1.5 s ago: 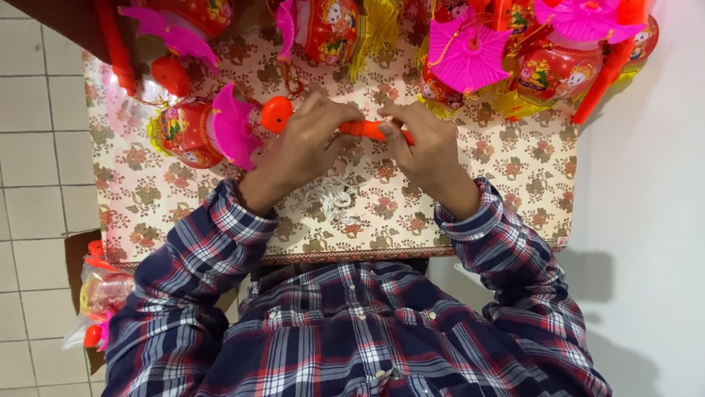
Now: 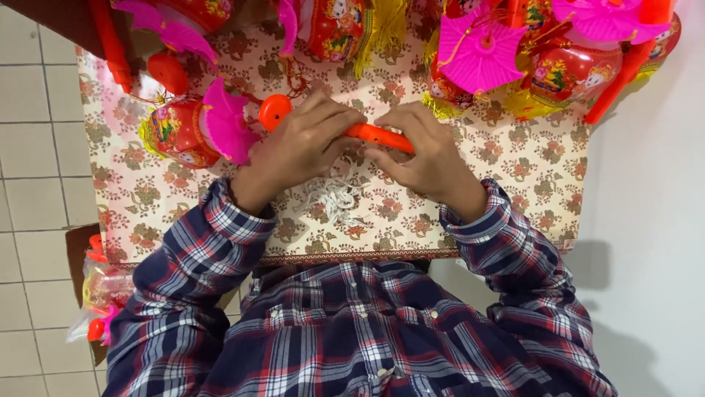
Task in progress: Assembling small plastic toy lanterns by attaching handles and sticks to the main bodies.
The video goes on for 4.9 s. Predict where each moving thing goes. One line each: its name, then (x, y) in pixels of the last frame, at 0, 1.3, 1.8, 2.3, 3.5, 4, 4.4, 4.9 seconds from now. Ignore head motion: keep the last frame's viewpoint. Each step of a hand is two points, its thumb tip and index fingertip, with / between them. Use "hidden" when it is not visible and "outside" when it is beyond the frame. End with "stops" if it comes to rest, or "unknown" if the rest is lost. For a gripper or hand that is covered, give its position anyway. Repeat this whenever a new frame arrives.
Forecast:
orange plastic handle stick: (377, 136) (383, 124) (381, 115) (379, 118) (370, 135) (373, 167) (375, 156) (394, 141)
red toy lantern with pink roof: (196, 131) (196, 131) (196, 131) (196, 131) (196, 131) (196, 131) (196, 131) (260, 140)
left hand: (359, 140)/(362, 120) (355, 134)/(352, 113) (350, 126)/(346, 105) (349, 123)/(346, 103) (352, 138)/(348, 122) (356, 174)/(346, 162) (200, 142)/(189, 107) (260, 169)/(246, 126)
right hand: (372, 145)/(377, 124) (407, 125)/(413, 115) (429, 110)/(414, 103) (430, 106)/(407, 129) (385, 136)/(383, 147) (368, 174)/(365, 165) (369, 165)/(369, 158) (401, 158)/(381, 138)

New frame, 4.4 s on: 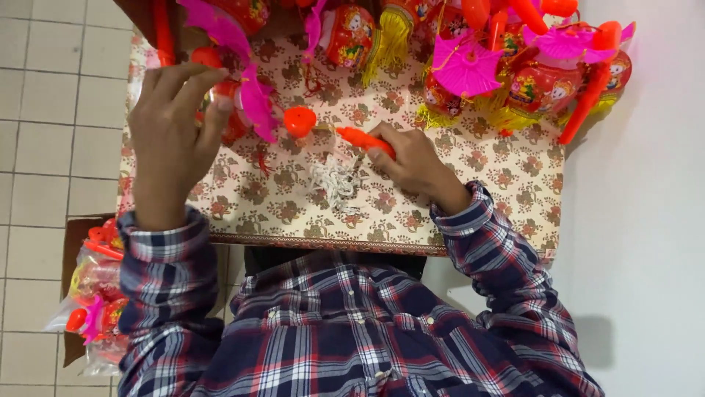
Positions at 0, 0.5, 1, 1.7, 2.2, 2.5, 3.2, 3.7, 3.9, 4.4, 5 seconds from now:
orange plastic handle stick: (374, 144) (392, 130) (419, 120) (419, 122) (412, 120) (381, 123) (361, 137) (364, 147) stops
red toy lantern with pink roof: (229, 110) (278, 119) (351, 111) (352, 133) (336, 101) (242, 115) (224, 107) stops
left hand: (233, 99)/(227, 77) (278, 134)/(269, 102) (333, 104)/(341, 86) (315, 131)/(332, 116) (322, 102)/(324, 69) (260, 145)/(240, 78) (321, 129)/(325, 101) (355, 157)/(355, 137) (356, 149)/(359, 134) (353, 147)/(353, 140) (353, 146)/(353, 136)
right hand: (369, 149)/(369, 149) (398, 142)/(381, 130) (424, 129)/(413, 100) (454, 131)/(407, 119) (414, 121)/(400, 113) (381, 126)/(372, 113) (369, 129)/(369, 146) (368, 137)/(373, 148) (368, 142)/(368, 141) (364, 144)/(364, 144) (358, 148)/(362, 130)

